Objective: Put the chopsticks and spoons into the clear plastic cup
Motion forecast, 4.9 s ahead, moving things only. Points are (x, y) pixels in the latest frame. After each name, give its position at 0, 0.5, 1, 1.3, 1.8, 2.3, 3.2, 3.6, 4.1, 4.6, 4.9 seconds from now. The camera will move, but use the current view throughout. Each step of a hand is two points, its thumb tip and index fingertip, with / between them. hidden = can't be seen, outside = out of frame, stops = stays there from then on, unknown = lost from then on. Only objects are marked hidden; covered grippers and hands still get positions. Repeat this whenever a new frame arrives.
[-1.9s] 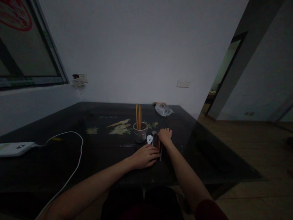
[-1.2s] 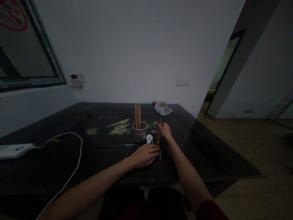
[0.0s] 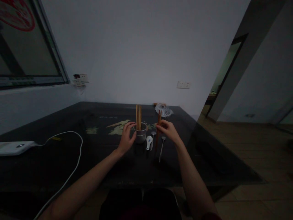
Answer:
pair of brown wooden chopsticks: (158, 130) (159, 129) (162, 121) (160, 108) (144, 116) (144, 118) stops
left hand: (136, 132)/(137, 126) (141, 136)/(134, 124) (142, 139)/(138, 129) stops
right hand: (156, 126)/(157, 127) (157, 126)/(158, 127) (162, 118)/(163, 118) (159, 107)/(159, 107) (142, 116)/(143, 116) (142, 118)/(143, 117) (141, 120)/(142, 117) (139, 118)/(140, 117) stops

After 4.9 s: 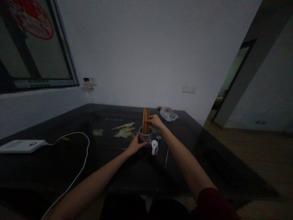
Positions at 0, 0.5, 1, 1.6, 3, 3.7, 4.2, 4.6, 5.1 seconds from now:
left hand: (147, 143)/(144, 133) (147, 143)/(144, 133) (147, 143)/(144, 133) (147, 143)/(144, 133) (143, 136)/(137, 126) (168, 141)/(171, 141) (170, 146)/(166, 144) unknown
right hand: (144, 122)/(145, 122) (145, 123)/(146, 122) (146, 123)/(147, 123) (145, 123)/(147, 124) (166, 139)/(166, 141) (178, 132)/(174, 136) (177, 132)/(174, 136) (179, 131)/(176, 135) (187, 129)/(183, 131)

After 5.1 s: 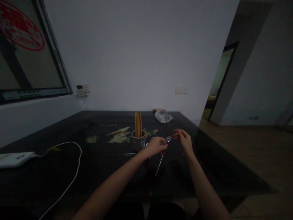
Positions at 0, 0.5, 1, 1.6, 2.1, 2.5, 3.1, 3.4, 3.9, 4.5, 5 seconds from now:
long thin metal spoon: (163, 155) (130, 119) (125, 123) (132, 127) (134, 128) stops
left hand: (168, 146)/(165, 148) (133, 114)/(132, 118) (124, 117)/(125, 121) (135, 123)/(133, 127) (134, 126)/(134, 130) (134, 128)/(134, 130) (130, 125)/(130, 125) (128, 131)/(128, 132) (130, 133)/(131, 134) (131, 134)/(131, 134) (134, 138)/(133, 135)
right hand: (178, 130)/(175, 131) (162, 135)/(161, 137) (143, 139)/(147, 129) (136, 143)/(141, 130) (136, 142)/(141, 131) (136, 142)/(141, 131) (136, 143)/(141, 131) (137, 143)/(141, 131) (143, 145)/(145, 131) (156, 139)/(156, 140) (153, 142)/(154, 138)

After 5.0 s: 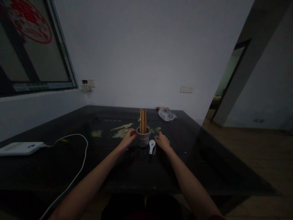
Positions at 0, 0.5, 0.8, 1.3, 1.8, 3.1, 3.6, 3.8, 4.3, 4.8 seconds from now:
metal soup spoon: (156, 144) (156, 145) (161, 144) (168, 136) (155, 119) (147, 127) stops
left hand: (138, 134)/(138, 131) (141, 143)/(141, 132) (145, 143)/(141, 132) stops
right hand: (156, 139)/(158, 135) (157, 140)/(157, 135) (161, 141)/(160, 136) (166, 131)/(166, 125) (158, 117)/(157, 113) (150, 125)/(149, 126) (150, 124)/(148, 125) (150, 125)/(149, 123) (157, 127)/(156, 126) (159, 139)/(158, 142)

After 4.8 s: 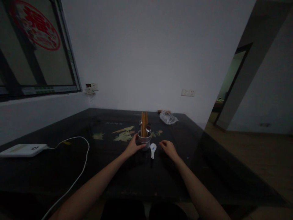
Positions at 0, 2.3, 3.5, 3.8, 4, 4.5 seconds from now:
white ceramic spoon: (153, 150) (155, 150) (157, 158) (158, 158) (157, 149) (138, 126)
left hand: (146, 145)/(142, 134) (155, 152)/(152, 151) (157, 150)/(155, 151) (159, 149)/(158, 153) (157, 140)/(156, 144) (134, 124)/(134, 125)
right hand: (160, 143)/(160, 146) (161, 145)/(160, 146) (160, 151)/(159, 150) (162, 145)/(161, 147) (162, 142)/(161, 145) (151, 149)/(152, 138)

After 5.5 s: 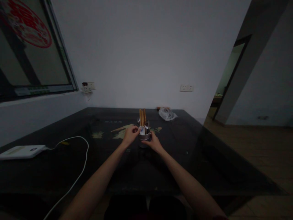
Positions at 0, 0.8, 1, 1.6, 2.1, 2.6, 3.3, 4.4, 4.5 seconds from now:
pair of brown wooden chopsticks: (145, 120) (145, 120) (145, 120) (145, 120) (145, 120) (147, 119) (162, 119) (177, 119) (177, 119)
long thin metal spoon: (139, 123) (139, 123) (139, 123) (139, 123) (139, 124) (141, 124) (157, 123) (171, 123) (170, 123)
metal soup spoon: (147, 125) (147, 125) (147, 125) (147, 125) (147, 126) (149, 126) (165, 126) (180, 126) (180, 127)
white ceramic spoon: (142, 131) (142, 132) (142, 132) (142, 132) (142, 132) (144, 131) (160, 130) (173, 130) (173, 130)
clear plastic cup: (144, 137) (144, 137) (144, 137) (144, 138) (143, 138) (146, 137) (162, 137) (175, 136) (175, 136)
left hand: (141, 129)/(139, 132) (139, 128)/(139, 126) (137, 127)/(137, 125) (136, 130)/(140, 129) (137, 130)/(141, 130) (139, 132)/(143, 131) (156, 141)/(157, 136) (168, 145)/(170, 136) (168, 145)/(169, 136)

